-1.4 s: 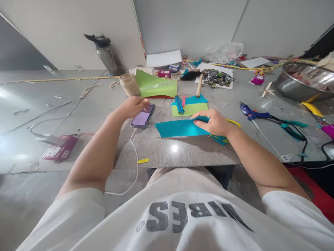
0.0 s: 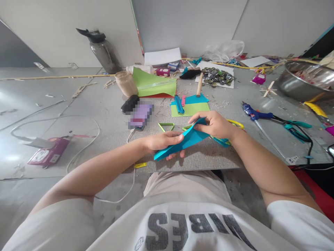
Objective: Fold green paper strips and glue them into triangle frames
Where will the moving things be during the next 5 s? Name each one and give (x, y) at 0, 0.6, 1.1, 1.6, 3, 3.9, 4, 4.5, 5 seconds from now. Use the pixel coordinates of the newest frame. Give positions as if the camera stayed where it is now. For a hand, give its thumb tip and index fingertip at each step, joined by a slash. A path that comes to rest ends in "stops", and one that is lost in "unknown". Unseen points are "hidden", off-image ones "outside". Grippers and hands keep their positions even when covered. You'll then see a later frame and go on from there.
teal paper strip: (183, 142) (180, 141) (183, 137) (184, 137) (173, 145) stops
left hand: (190, 137)/(184, 146) (188, 148)/(185, 140) (186, 141)/(184, 135) (188, 141)/(186, 134) (185, 139)/(183, 134) (181, 137)/(180, 135) stops
right hand: (189, 129)/(187, 126) (185, 129)/(190, 125) (187, 131)/(190, 125) (187, 131)/(191, 125) (189, 131)/(188, 126) (187, 131)/(194, 131) stops

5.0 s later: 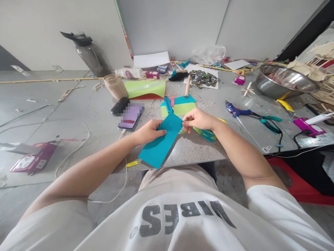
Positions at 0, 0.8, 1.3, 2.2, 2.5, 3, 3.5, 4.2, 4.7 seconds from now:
teal paper strip: (161, 142) (160, 145) (160, 145) (160, 146) (159, 148) (163, 142) (163, 143) (162, 143) (158, 150)
left hand: (170, 134)/(169, 132) (172, 134)/(167, 134) (172, 134)/(166, 134) (169, 127)/(155, 132) (169, 127)/(159, 133) (170, 128)/(156, 132) (169, 129)/(162, 134) (170, 128)/(164, 133) (170, 128)/(160, 133)
right hand: (176, 129)/(183, 128) (174, 130)/(180, 129) (173, 131)/(180, 129) (171, 131)/(177, 131) stops

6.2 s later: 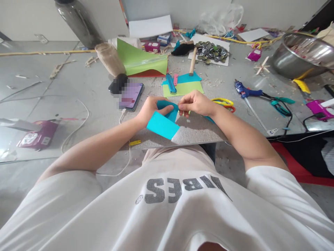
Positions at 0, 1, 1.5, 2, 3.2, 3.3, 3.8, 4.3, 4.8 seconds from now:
teal paper strip: (165, 121) (160, 130) (161, 130) (160, 132) (160, 132) (160, 132) (162, 132) (168, 130) (191, 126)
left hand: (174, 107)/(170, 108) (173, 106)/(170, 108) (174, 107)/(171, 109) (173, 107)/(171, 109) (173, 107)/(171, 110) (173, 107)/(171, 110) (173, 108)/(172, 109) (168, 105)/(171, 99) (168, 106)/(169, 107)
right hand: (174, 113)/(180, 112) (174, 113)/(179, 111) (171, 114)/(177, 112) (171, 112)/(177, 113) (171, 112)/(178, 113) (171, 112)/(178, 113) (171, 112)/(178, 112) (172, 108)/(179, 109) (169, 106)/(177, 105)

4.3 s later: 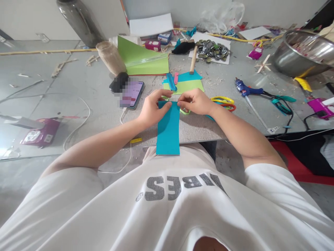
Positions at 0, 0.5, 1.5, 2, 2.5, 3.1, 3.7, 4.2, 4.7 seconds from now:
teal paper strip: (169, 128) (192, 125) (189, 129) (192, 127) (190, 128) (186, 127) (184, 132) stops
left hand: (169, 104)/(172, 98) (169, 105)/(169, 105) (171, 108)/(171, 109) (174, 107)/(172, 110) (178, 108)/(171, 109) (171, 107)/(172, 107) (169, 108)/(171, 110) (170, 109)/(170, 105) (171, 106)/(171, 110)

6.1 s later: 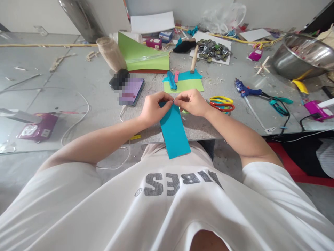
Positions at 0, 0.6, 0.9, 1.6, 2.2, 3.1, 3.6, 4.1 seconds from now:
teal paper strip: (174, 130) (178, 127) (176, 128) (177, 130) (179, 132) (186, 127) (172, 104) (168, 114)
left hand: (170, 102)/(171, 103) (169, 101)/(170, 102) (169, 102)/(168, 103) (170, 103)/(169, 106) (170, 104)/(168, 106) (172, 110)/(171, 107) (172, 107)/(170, 101) (173, 110)/(168, 109)
right hand: (166, 104)/(175, 106) (169, 102)/(173, 101) (168, 103)/(172, 103) (170, 100)/(175, 104) (171, 103)/(172, 107) (174, 105)/(175, 108) (178, 96)/(184, 99) (179, 109)/(183, 107)

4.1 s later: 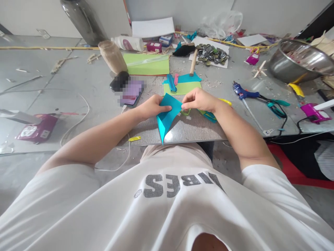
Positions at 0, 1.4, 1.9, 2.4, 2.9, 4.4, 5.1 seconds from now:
teal paper strip: (168, 116) (167, 118) (165, 119) (160, 122) (159, 117) (161, 121) (161, 122)
left hand: (173, 112)/(168, 111) (173, 111)/(169, 115) (170, 114)/(168, 120) (170, 113)/(165, 120) (168, 109)/(162, 115) (171, 106)/(160, 111) (171, 106)/(161, 111)
right hand: (179, 111)/(183, 109) (180, 107)/(185, 112) (181, 107)/(183, 116) (181, 109)/(182, 116) (181, 110)/(185, 116) (179, 104)/(182, 110) (179, 109)/(183, 113)

